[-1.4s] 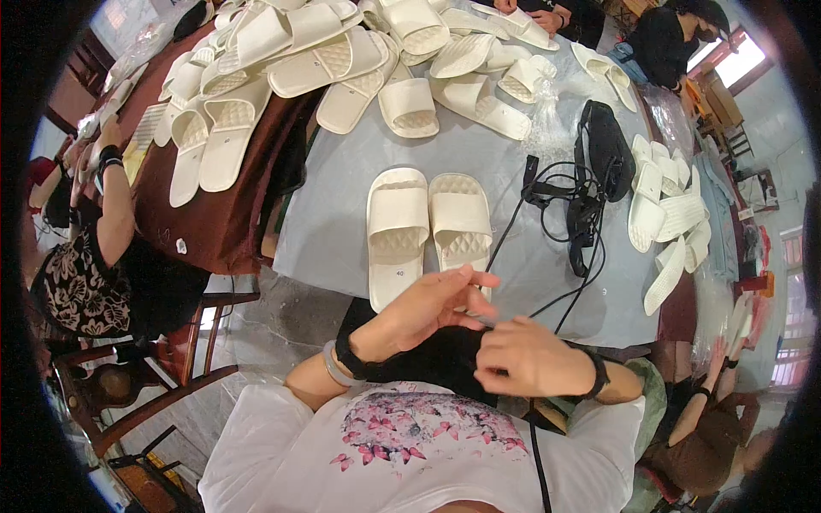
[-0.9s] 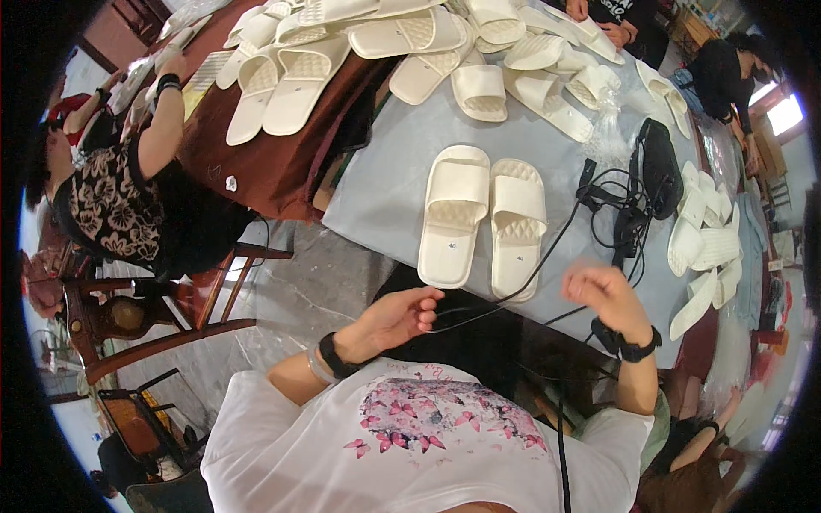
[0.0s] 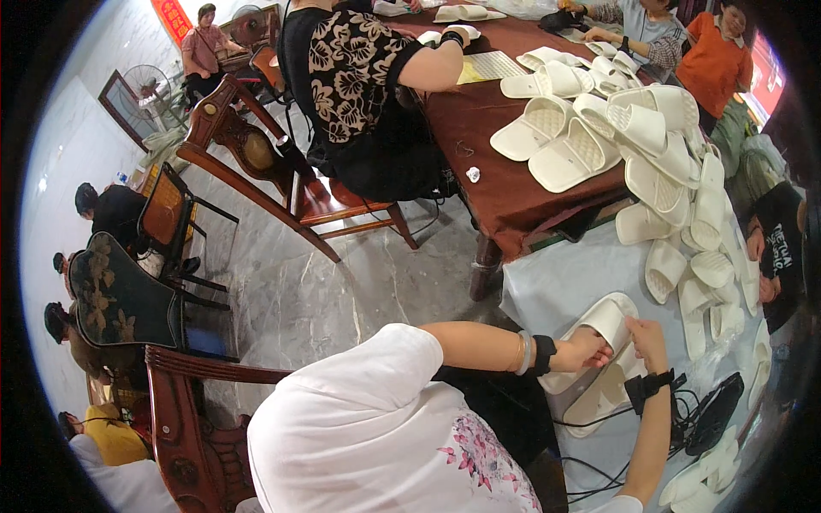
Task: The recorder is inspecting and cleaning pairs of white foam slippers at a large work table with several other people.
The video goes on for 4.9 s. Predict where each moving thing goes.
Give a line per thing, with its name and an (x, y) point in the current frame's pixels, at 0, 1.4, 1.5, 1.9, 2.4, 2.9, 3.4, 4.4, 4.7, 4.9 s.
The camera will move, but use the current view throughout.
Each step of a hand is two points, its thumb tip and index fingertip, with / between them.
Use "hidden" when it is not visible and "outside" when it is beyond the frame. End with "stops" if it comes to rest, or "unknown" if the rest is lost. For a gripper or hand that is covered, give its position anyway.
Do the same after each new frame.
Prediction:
white foam slipper: (605, 389) (605, 389) (605, 389) (605, 389) (605, 389) (605, 389) (613, 377) (639, 367) (649, 372) (646, 380)
left hand: (607, 344)/(609, 346) (302, 362)/(434, 340) (278, 356)/(422, 333) (606, 289)/(605, 302) (634, 313)/(637, 307) (649, 271)/(650, 271) (644, 341)/(641, 338) (642, 352)/(637, 345) (641, 339)/(639, 331) (645, 334)/(643, 329)
right hand: (629, 318)/(630, 331) (635, 320)/(634, 325) (635, 320)/(634, 325) (641, 320)/(635, 320) (652, 338)/(644, 336) (638, 377)/(629, 369) (631, 360)/(627, 362) (627, 355)/(624, 350) (627, 384)/(625, 372) (648, 375)/(652, 366)

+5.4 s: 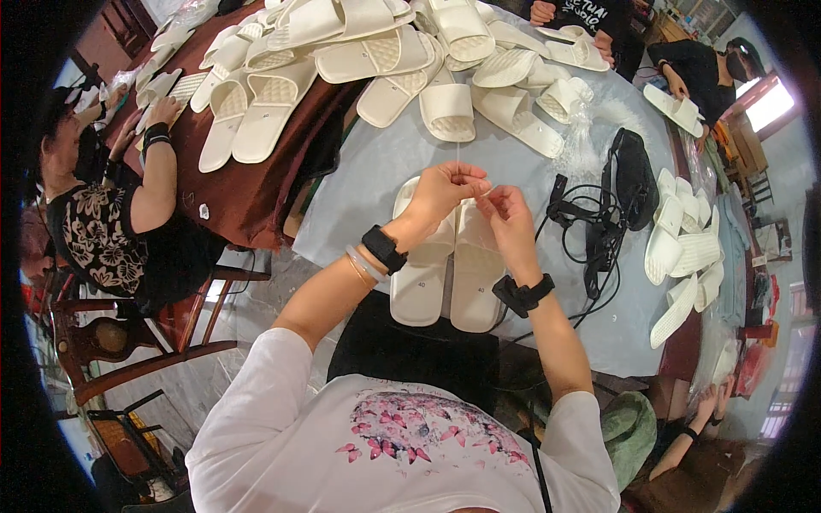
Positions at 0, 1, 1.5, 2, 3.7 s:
left hand: (486, 188)/(481, 179) (469, 199)/(465, 202) (464, 202)/(462, 205) (463, 204)/(460, 206) unknown

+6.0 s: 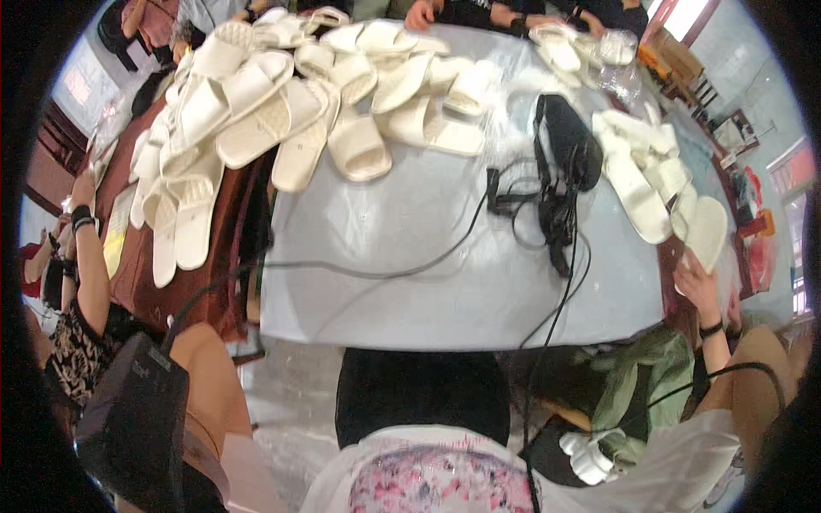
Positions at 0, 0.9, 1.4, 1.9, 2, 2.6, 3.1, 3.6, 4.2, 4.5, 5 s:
white foam slipper: (228, 97) (228, 97) (228, 97) (228, 97) (228, 97) (255, 89) (426, 267) (455, 251) (407, 252) (359, 277) (338, 303)
white foam slipper: (271, 123) (271, 123) (271, 123) (271, 123) (271, 123) (282, 99) (441, 279) (467, 264) (330, 243) (370, 206) (397, 231)
right hand: (679, 282)/(679, 270) (693, 314)/(699, 301) (711, 332)/(720, 315) (468, 135)/(458, 68) (317, 118)/(323, 68) (296, 68)/(282, 82) (477, 232)/(456, 239) (508, 237)/(491, 231) (431, 217)/(415, 207) (365, 251)/(376, 241) (408, 214)/(403, 189)

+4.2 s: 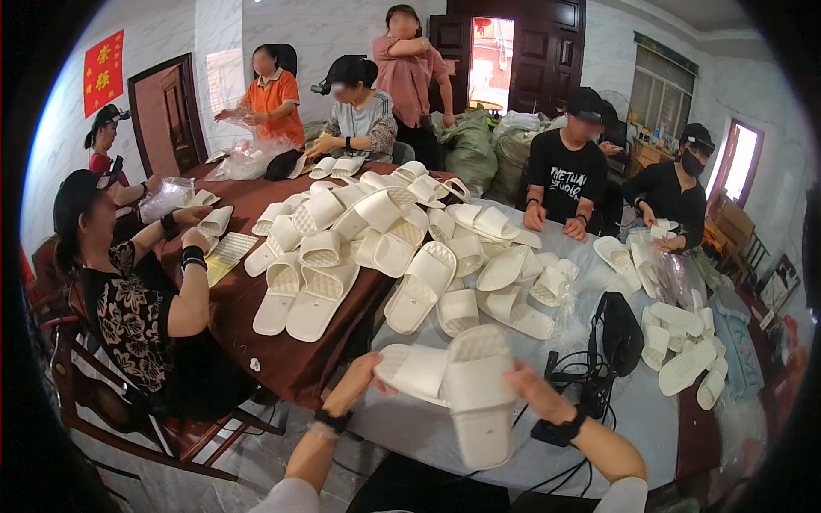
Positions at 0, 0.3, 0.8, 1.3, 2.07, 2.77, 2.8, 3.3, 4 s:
white foam slipper: (481, 395) (429, 405) (408, 417) (432, 392) stops
white foam slipper: (421, 373) (458, 356) (470, 381) (479, 404) stops
thin clear plastic tie: hidden hidden hidden hidden hidden hidden hidden (566, 352) (459, 482)
left hand: (381, 356)/(395, 363) (407, 346)/(406, 343) (397, 412)/(404, 383) (466, 435)/(455, 398) (482, 448)/(480, 417) (479, 448)/(480, 417) (479, 448)/(480, 417) (479, 447)/(477, 415) (417, 419)/(430, 431)
right hand: (506, 375)/(494, 367) (444, 387)/(451, 384) (482, 371)/(484, 351) (518, 409)/(528, 399) (547, 366)/(556, 363) (563, 354)/(564, 355) (563, 355)/(564, 356) (568, 355)/(576, 354) (502, 501)/(502, 501)

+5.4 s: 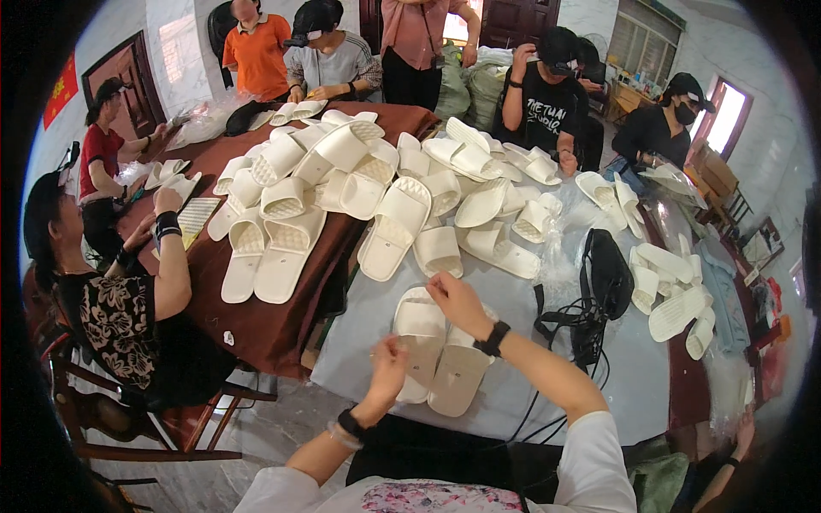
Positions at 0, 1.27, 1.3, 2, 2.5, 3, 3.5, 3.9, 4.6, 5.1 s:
white foam slipper: (463, 362) (463, 362) (463, 362) (463, 362) (468, 365) (464, 363) (466, 371) (452, 383) (442, 381) (442, 381)
thin clear plastic tie: (410, 312) (421, 313) (419, 313) (430, 348) hidden hidden hidden hidden (460, 312) (454, 325)
left hand: (406, 345)/(399, 336) (389, 274)/(400, 273) (390, 272)/(400, 272) (412, 304)/(419, 299) (476, 319)/(470, 318) (473, 343)/(460, 339) (474, 330)/(467, 330) (469, 339)/(466, 337) (447, 313)/(451, 316) (447, 321)/(447, 320)
right hand: (430, 287)/(434, 284) (455, 351)/(448, 344) (449, 351)/(440, 343) (455, 387)/(451, 388) (468, 357)/(464, 354) (467, 354)/(461, 353) (479, 357)/(483, 341) (472, 362)/(474, 338) (475, 315)/(469, 311) (469, 321)/(466, 321)

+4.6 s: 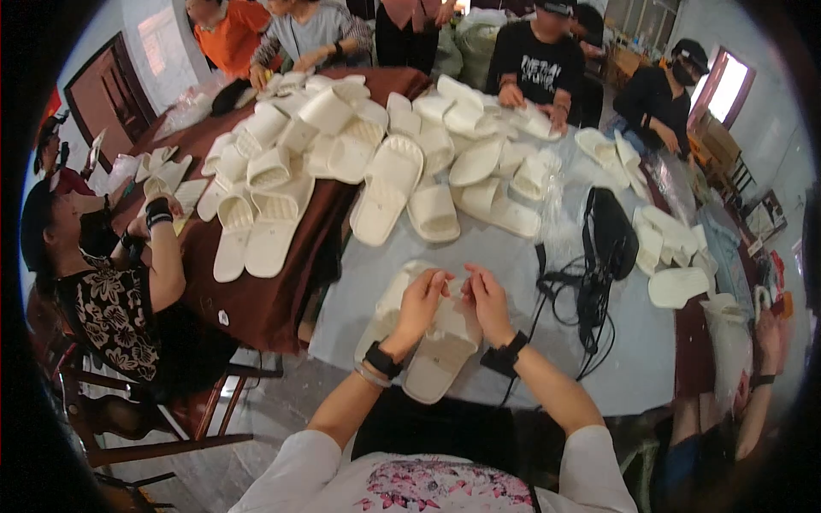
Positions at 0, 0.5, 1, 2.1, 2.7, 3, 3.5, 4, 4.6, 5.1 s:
white foam slipper: (395, 308) (395, 308) (395, 308) (395, 308) (395, 308) (395, 308) (395, 308) (395, 308) (497, 266) hidden
white foam slipper: (443, 346) (443, 346) (443, 346) (443, 346) (443, 346) (443, 346) (443, 346) (443, 346) (527, 324) hidden
left hand: (444, 275)/(449, 278) (444, 284)/(444, 284) (448, 289)/(448, 288) (448, 293)/(450, 291) (448, 293)/(449, 292) (453, 292)/(453, 292) (455, 288)/(456, 291) (452, 286)/(452, 289) (392, 280)/(393, 272) (376, 320)/(374, 313)
right hand: (474, 277)/(467, 273) (468, 284)/(464, 283) (471, 284)/(465, 280) (467, 287)/(462, 283) (465, 290)/(459, 285) (463, 290)/(458, 286) (471, 289)/(465, 290) (463, 289)/(457, 290) (616, 264)/(610, 267) (700, 290)/(703, 278)

